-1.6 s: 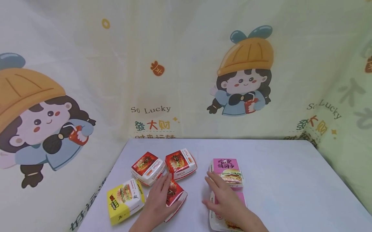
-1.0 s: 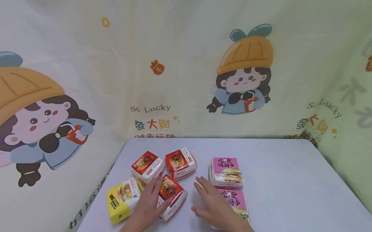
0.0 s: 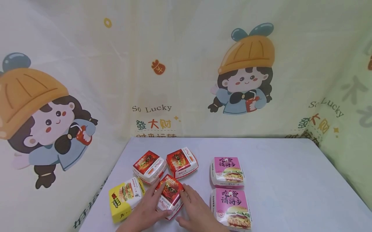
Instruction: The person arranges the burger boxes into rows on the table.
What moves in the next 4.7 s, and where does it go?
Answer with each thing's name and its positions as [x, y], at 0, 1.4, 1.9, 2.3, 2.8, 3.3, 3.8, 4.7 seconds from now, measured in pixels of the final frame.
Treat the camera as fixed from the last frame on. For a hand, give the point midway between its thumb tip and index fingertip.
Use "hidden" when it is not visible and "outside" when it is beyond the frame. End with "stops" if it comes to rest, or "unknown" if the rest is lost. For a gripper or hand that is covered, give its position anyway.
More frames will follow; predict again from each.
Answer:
red and white burger box: [171, 196] [171, 198] [173, 199] [176, 201] [182, 202] [186, 201] [188, 197] [211, 190]
left hand: [169, 199] [169, 202] [171, 203] [174, 205] [180, 205] [185, 204] [188, 201] [211, 193]
right hand: [177, 206] [171, 207] [173, 207] [176, 208] [183, 208] [187, 207] [190, 203] [213, 195]

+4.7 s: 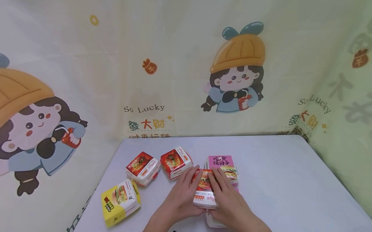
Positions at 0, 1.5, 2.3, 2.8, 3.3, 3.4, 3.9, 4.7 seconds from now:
red and white burger box: [206, 189] [248, 189] [267, 194] [273, 201] [275, 204] stops
left hand: [206, 192] [244, 192] [263, 199] [267, 204] [271, 210] [272, 211] [273, 211] [252, 196]
right hand: [208, 194] [248, 195] [266, 199] [273, 206] [276, 209] [276, 209] [274, 206] [262, 198]

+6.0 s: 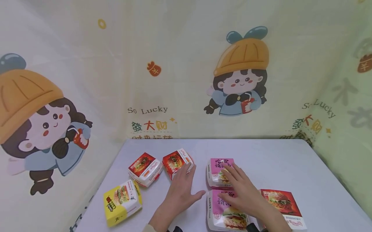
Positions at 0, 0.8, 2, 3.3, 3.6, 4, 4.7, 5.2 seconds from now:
red and white burger box: [178, 164] [178, 164] [179, 163] [179, 164] [180, 164] [180, 167] [180, 172] [180, 177]
left hand: [200, 180] [186, 172] [181, 165] [179, 166] [180, 167] [180, 169] [181, 174] [180, 179]
right hand: [220, 184] [206, 173] [192, 165] [185, 169] [185, 170] [187, 172] [186, 176] [184, 179]

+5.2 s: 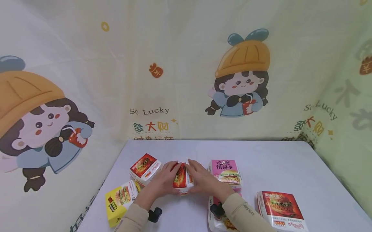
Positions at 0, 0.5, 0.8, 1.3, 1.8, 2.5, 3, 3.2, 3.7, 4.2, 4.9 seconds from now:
left hand: [181, 180] [180, 183] [181, 184] [182, 186] [182, 191] [180, 187] [181, 189] [182, 190] [182, 190] [181, 189] [184, 183]
right hand: [185, 179] [184, 182] [185, 182] [184, 185] [185, 188] [185, 186] [184, 191] [184, 190] [185, 188] [185, 188] [188, 184]

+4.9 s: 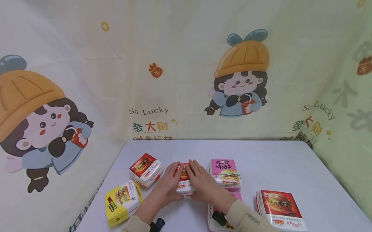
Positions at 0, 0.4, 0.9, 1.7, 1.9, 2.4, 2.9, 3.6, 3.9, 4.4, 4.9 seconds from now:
red and white burger box: [185, 179] [188, 176] [195, 172] [207, 169] [210, 168] [218, 166] [226, 164] [238, 162] [243, 162] [250, 162] [255, 164]
left hand: [184, 183] [188, 180] [192, 177] [203, 173] [206, 172] [213, 169] [222, 167] [234, 165] [240, 165] [246, 166] [250, 167]
right hand: [187, 183] [190, 180] [197, 176] [210, 173] [212, 172] [218, 172] [228, 169] [240, 167] [244, 167] [250, 167] [256, 169]

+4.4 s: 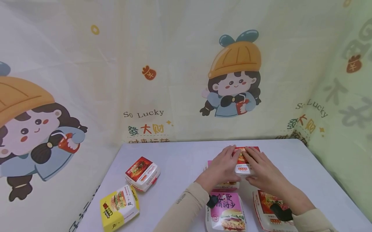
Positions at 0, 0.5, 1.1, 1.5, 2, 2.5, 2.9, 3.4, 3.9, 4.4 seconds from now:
red and white burger box: [245, 162] [251, 163] [255, 167] [257, 171] [257, 173] stops
left hand: [242, 166] [246, 167] [250, 172] [253, 175] [257, 182] [256, 186] [250, 179] [234, 175] [219, 174] [198, 178]
right hand: [246, 167] [252, 168] [256, 171] [258, 173] [258, 176] [256, 176] [252, 172] [243, 171] [232, 173] [221, 174]

